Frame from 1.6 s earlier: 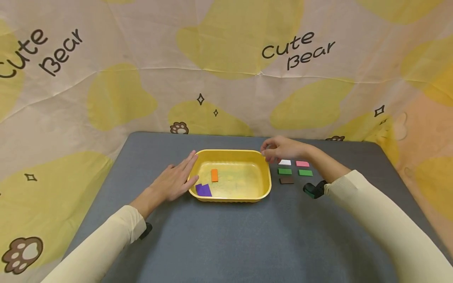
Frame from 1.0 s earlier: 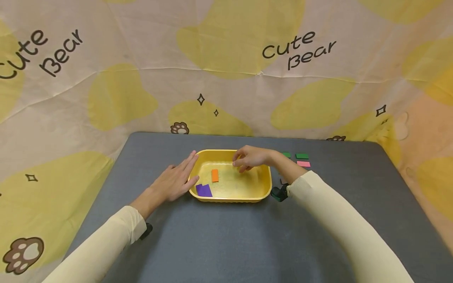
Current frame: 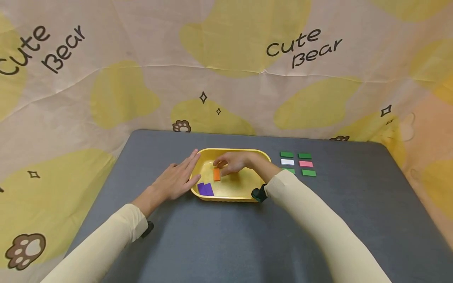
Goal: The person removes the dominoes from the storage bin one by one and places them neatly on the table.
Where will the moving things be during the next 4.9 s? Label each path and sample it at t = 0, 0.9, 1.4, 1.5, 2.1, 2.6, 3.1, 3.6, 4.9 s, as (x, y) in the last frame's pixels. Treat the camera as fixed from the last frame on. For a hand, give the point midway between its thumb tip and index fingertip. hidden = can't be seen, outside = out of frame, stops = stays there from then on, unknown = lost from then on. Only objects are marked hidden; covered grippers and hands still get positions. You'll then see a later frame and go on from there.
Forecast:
orange domino: (217, 175) (218, 189) (220, 190) (219, 190) (220, 191) (228, 189) (252, 173) (283, 163) (311, 181)
right hand: (215, 171) (214, 178) (213, 182) (213, 183) (216, 188) (228, 184) (251, 169) (284, 161) (312, 180)

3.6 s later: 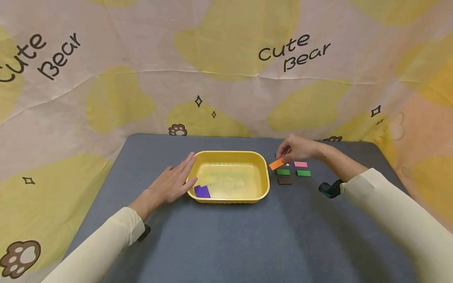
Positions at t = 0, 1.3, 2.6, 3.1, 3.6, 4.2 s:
orange domino: (277, 164) (305, 180) stops
right hand: (278, 162) (306, 180) (288, 162) (253, 163) (241, 181) (232, 193)

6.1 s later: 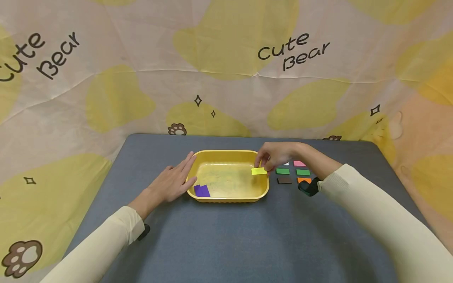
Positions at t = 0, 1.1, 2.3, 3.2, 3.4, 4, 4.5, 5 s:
yellow domino: (259, 171) (286, 185) (288, 191) stops
right hand: (259, 170) (286, 183) (288, 189) (265, 163) (248, 162) (217, 170) (205, 180) (202, 184)

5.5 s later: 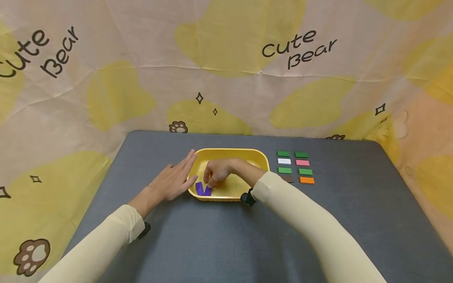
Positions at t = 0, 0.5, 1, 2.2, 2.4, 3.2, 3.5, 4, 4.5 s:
purple domino: (208, 190) (205, 191) (211, 190) (267, 184) (278, 184) (307, 187) (310, 190) stops
right hand: (204, 186) (203, 187) (211, 187) (266, 181) (279, 181) (308, 185) (310, 188) (310, 189) (307, 181)

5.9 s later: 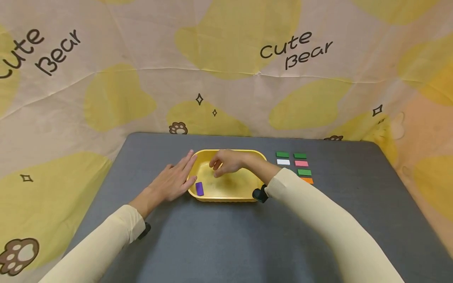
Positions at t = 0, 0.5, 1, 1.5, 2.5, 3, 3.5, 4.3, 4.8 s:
purple domino: (200, 189) (200, 189) (200, 189) (206, 191) (221, 190) (240, 185) (263, 179) (289, 195) (293, 200)
right hand: (209, 172) (200, 181) (197, 182) (199, 186) (222, 186) (241, 181) (264, 175) (290, 192) (294, 198)

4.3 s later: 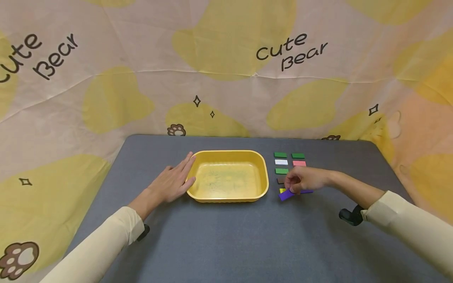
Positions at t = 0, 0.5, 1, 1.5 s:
right hand: (288, 192) (292, 198) (295, 202) (294, 201)

